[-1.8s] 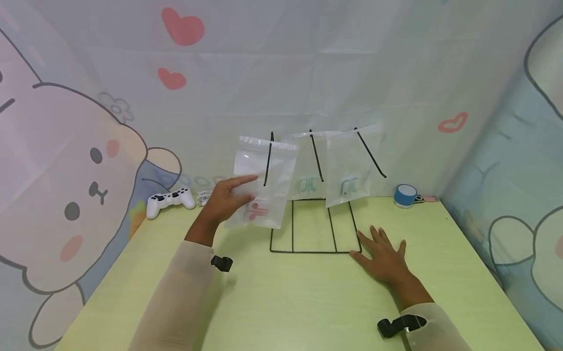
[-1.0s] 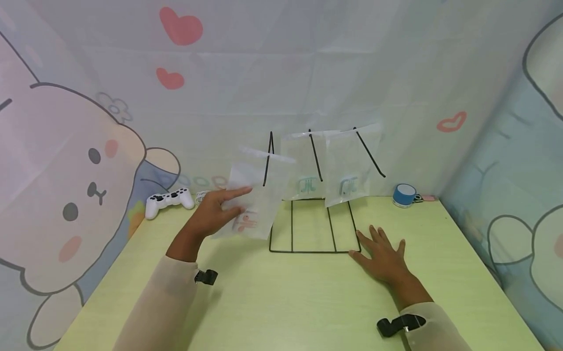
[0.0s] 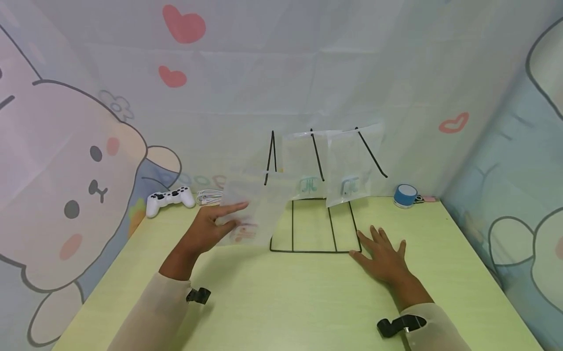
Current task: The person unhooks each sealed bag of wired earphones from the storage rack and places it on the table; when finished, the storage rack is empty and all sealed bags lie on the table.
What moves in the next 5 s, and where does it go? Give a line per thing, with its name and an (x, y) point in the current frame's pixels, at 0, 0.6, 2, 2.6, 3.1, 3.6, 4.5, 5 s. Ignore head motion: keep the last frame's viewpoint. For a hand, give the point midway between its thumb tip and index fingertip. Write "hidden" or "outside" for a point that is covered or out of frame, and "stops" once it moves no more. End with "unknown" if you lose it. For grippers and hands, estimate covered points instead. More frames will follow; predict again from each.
sealed bag of pink earphones: (252, 208) (247, 214) (244, 215) (243, 215) (241, 218) (239, 229) (235, 233) (235, 233)
left hand: (245, 212) (243, 220) (239, 212) (239, 212) (239, 216) (235, 226) (234, 226) (243, 218)

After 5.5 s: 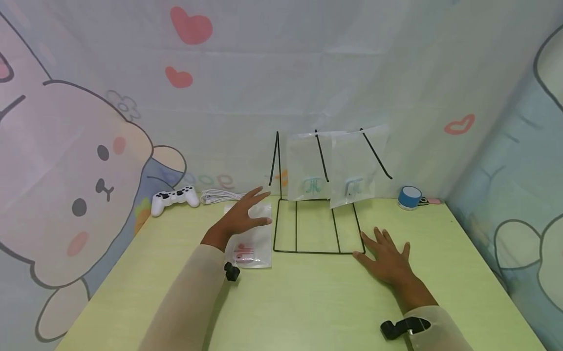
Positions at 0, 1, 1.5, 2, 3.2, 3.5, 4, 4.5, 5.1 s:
sealed bag of teal earphones: (311, 166) (311, 166) (311, 166) (311, 169) (301, 176) (300, 179) (301, 186) (299, 193) (301, 204)
left hand: (269, 204) (293, 188) (302, 187) (305, 188) (299, 185) (296, 187) (295, 194) (291, 202) (291, 212)

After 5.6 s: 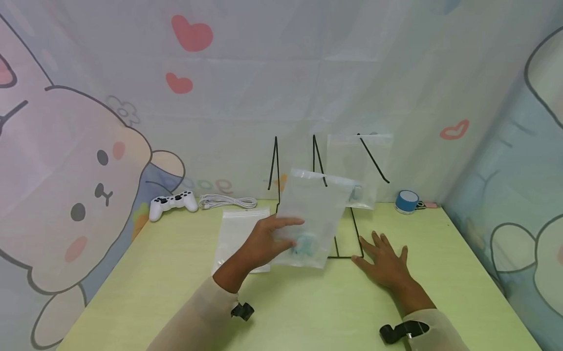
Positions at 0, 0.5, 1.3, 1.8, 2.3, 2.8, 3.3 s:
sealed bag of teal earphones: (311, 217) (314, 226) (307, 233) (287, 232) (267, 230) (248, 229) (229, 229)
left hand: (297, 230) (303, 237) (295, 242) (279, 234) (261, 231) (241, 230) (224, 230)

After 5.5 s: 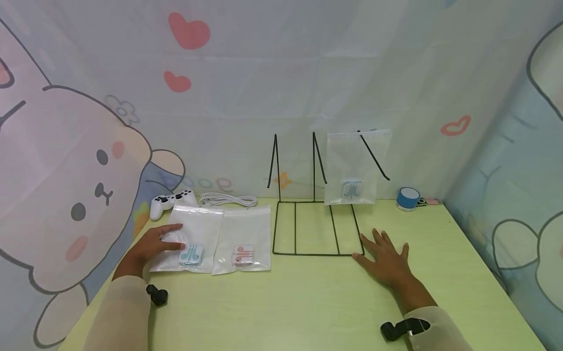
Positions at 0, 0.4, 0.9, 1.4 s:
left hand: (188, 233) (186, 233) (198, 225) (235, 226)

